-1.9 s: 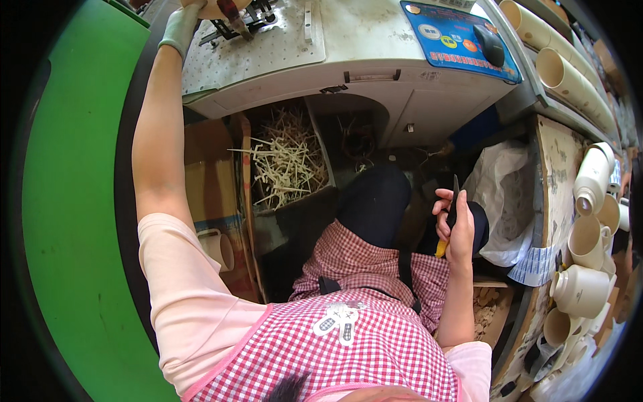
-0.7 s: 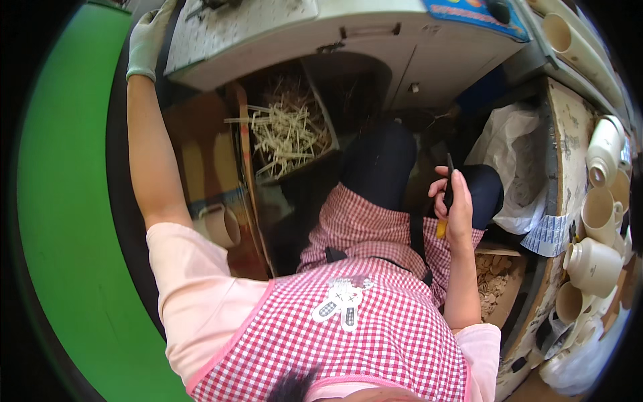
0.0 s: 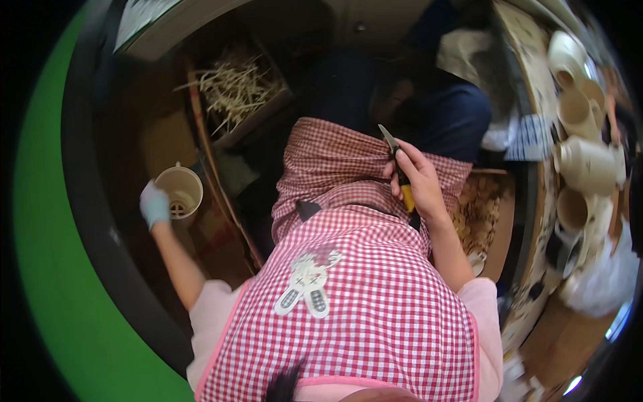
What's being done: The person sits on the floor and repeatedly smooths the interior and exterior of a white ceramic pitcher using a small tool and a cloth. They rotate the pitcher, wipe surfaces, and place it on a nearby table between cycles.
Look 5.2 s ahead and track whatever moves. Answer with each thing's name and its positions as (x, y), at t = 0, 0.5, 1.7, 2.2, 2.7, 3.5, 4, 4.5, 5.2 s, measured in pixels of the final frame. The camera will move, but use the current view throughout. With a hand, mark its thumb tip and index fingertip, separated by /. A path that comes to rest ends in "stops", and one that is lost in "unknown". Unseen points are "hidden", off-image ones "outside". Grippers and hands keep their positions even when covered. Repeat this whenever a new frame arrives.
yellow-handled trimming knife: (398, 169) (444, 113) (404, 86) (389, 152) (479, 129) (550, 114) stops
cream pitcher shell: (178, 193) (396, 164) (397, 94) (343, 98) (265, 52) (385, 20) (371, 64) (351, 70) (405, 75)
cream cross-shaped plastic sprue: (178, 208) (421, 58) (370, 125) (366, 169) (192, 63) hidden hidden hidden hidden
left hand: (158, 182)/(161, 176) (322, 157)/(341, 119) (388, 135)/(386, 99) (379, 161)/(367, 141) (233, 61)/(208, 42) (309, 50)/(234, 6) (382, 121)/(349, 23) (378, 137)/(370, 49) (347, 60)/(329, 24)
right hand: (401, 152)/(389, 141) (448, 119)/(424, 105) (419, 97)/(435, 82) (410, 147)/(427, 186) (493, 82)/(492, 74) (483, 111)/(488, 107) (468, 99)/(471, 80) (373, 131)/(360, 103) (467, 76)/(448, 77)

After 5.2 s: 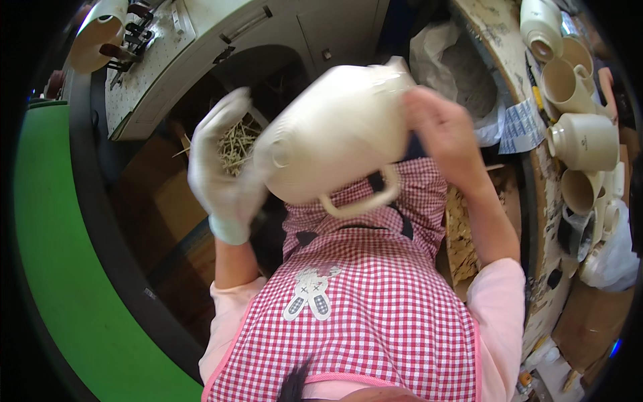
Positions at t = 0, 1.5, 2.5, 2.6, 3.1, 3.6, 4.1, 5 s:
cream pitcher shell: (97, 38) outside hidden hidden hidden hidden hidden hidden
cream pitcher shell: (337, 136) (363, 123) (376, 130) (374, 126) (368, 136) (371, 132) (359, 124) (362, 135)
small tan disc: hidden hidden hidden hidden hidden (468, 172) (371, 156) (374, 166)
left hand: (284, 136)/(264, 102) (314, 160)/(339, 128) (324, 158)/(343, 133) (322, 153)/(338, 132) (338, 160)/(344, 147) (347, 159)/(354, 142) (358, 170)/(355, 151) (357, 165)/(356, 149)

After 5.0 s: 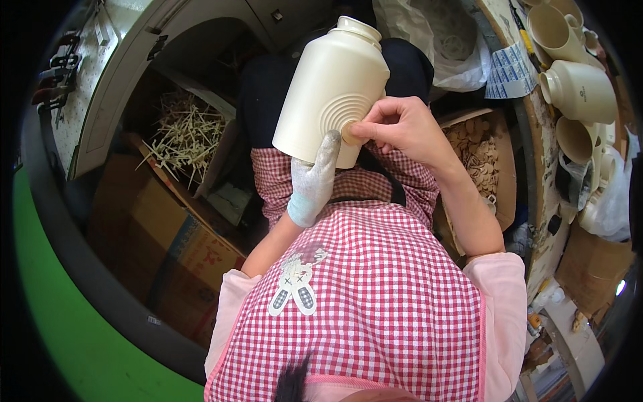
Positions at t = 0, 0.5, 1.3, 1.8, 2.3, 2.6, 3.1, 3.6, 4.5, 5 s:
yellow-handled trimming knife: (523, 35) (523, 35) (523, 35) (510, 23) (339, 84) (333, 93) (428, 131) (416, 134) (407, 20) (333, 26)
cream pitcher shell: (332, 98) (327, 98) (324, 87) (302, 62) (303, 72) (301, 83) (262, 75) (261, 73) (280, 27) hidden
small tan disc: (353, 132) (342, 132) (321, 110) (280, 83) (309, 71) (311, 78) (290, 68) (279, 69) (242, 78) hidden
left hand: (332, 134)/(328, 115) (332, 134)/(319, 113) (323, 108)/(307, 89) (262, 97)/(269, 79) (290, 95)/(298, 75) (293, 103)/(298, 85) (290, 86)/(297, 79) (277, 92)/(278, 79) (181, 93)/(203, 69) unknown
right hand: (352, 128)/(361, 132) (346, 121)/(364, 119) (450, 20)/(455, 17) outside (357, 99)/(323, 66) (364, 109)/(321, 76) (336, 99)/(306, 70) (324, 101)/(299, 73) outside outside

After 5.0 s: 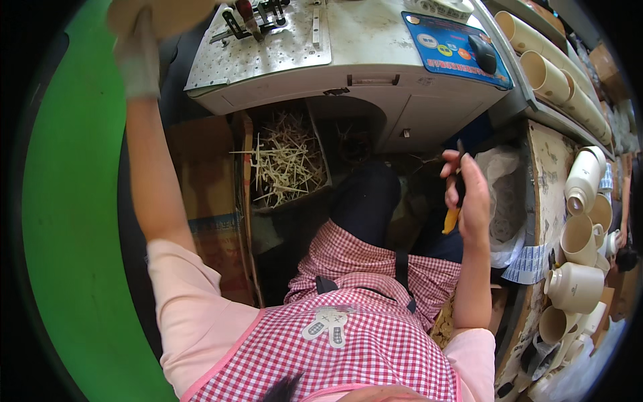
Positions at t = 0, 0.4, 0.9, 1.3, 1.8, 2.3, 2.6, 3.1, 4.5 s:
yellow-handled trimming knife: (456, 193) (448, 221) (430, 239) (399, 278) (386, 276) (406, 268) (439, 214) (464, 228) (412, 303)
cream pitcher shell: (161, 15) outside hidden hidden hidden outside stops
cream pitcher shell: hidden hidden hidden (220, 331) (233, 331) (223, 295) (496, 279) (465, 269) (396, 270)
cream cross-shaped plastic sprue: hidden hidden hidden (198, 335) (210, 317) (222, 300) (468, 135) (439, 261) (382, 302)
left hand: (159, 22)/(149, 10) outside outside (232, 225)/(216, 216) (245, 307)/(236, 306) (212, 270)/(210, 267) (337, 236)/(359, 222) (426, 285)/(443, 225) (376, 287)/(376, 280)
right hand: (469, 157)/(446, 155) (456, 193)/(439, 194) (438, 216)/(423, 212) (406, 267)/(402, 251) (391, 261)/(385, 248) (407, 245)/(396, 238) (449, 200)/(437, 191) (455, 238)/(450, 223) (400, 282)/(404, 310)

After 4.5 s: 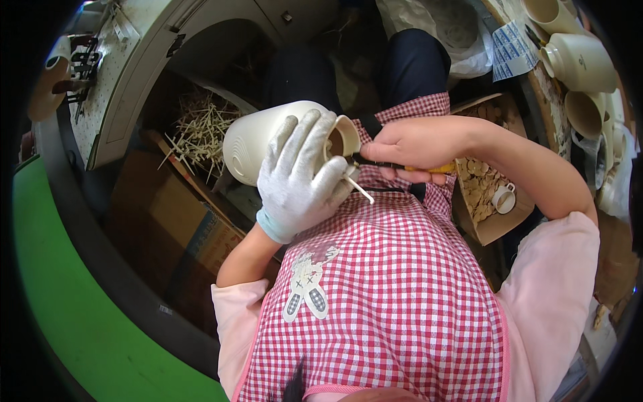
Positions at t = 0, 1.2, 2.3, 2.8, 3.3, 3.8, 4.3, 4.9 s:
yellow-handled trimming knife: (397, 164) (512, 10) stops
cream pitcher shell: (281, 141) (115, 141) (62, 194) (84, 174) (198, 53) (248, 29) (303, 62) (265, 62)
translucent sealing ring: hidden hidden (348, 24) (360, 35) hidden hidden hidden hidden
cream cross-shaped plastic sprue: (358, 187) (90, 195) hidden hidden hidden hidden hidden hidden
left hand: (344, 174)/(333, 167) (99, 179)/(74, 201) (174, 138)/(144, 137) (244, 149)/(156, 136) (308, 135)/(239, 89) (320, 126)/(270, 72) (269, 81)/(298, 55) (303, 98)/(317, 64)
right hand: (364, 150)/(397, 178) (440, 41)/(441, 37) (346, 48)/(345, 16) (366, 42)/(347, 19) (294, 133)/(274, 120) (312, 137)/(306, 123) outside (61, 64)/(74, 45)

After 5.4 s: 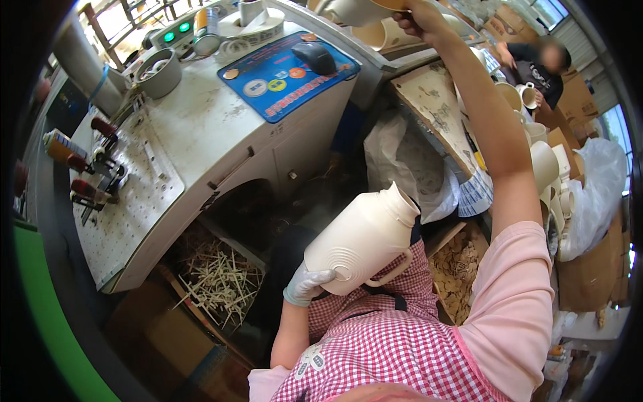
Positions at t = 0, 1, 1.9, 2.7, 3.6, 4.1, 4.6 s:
cream pitcher shell: (360, 9) (412, 37) hidden hidden hidden hidden hidden
cream pitcher shell: (362, 241) (368, 242) (358, 233) (367, 245) (363, 252) (361, 256) (354, 254)
small tan disc: hidden hidden hidden (458, 245) (379, 277) (375, 278) (358, 273)
left hand: (333, 274)/(339, 240) (341, 277)/(347, 249) (334, 267)/(334, 248) (349, 268)/(351, 251) (367, 281)/(358, 266) (368, 280)/(358, 268) (356, 278)/(345, 262)
right hand: outside/(389, 4) (402, 22)/(403, 30) (455, 250)/(456, 247) (457, 243)/(457, 245) (383, 274)/(386, 275) (377, 274)/(386, 272) (366, 271)/(384, 263)

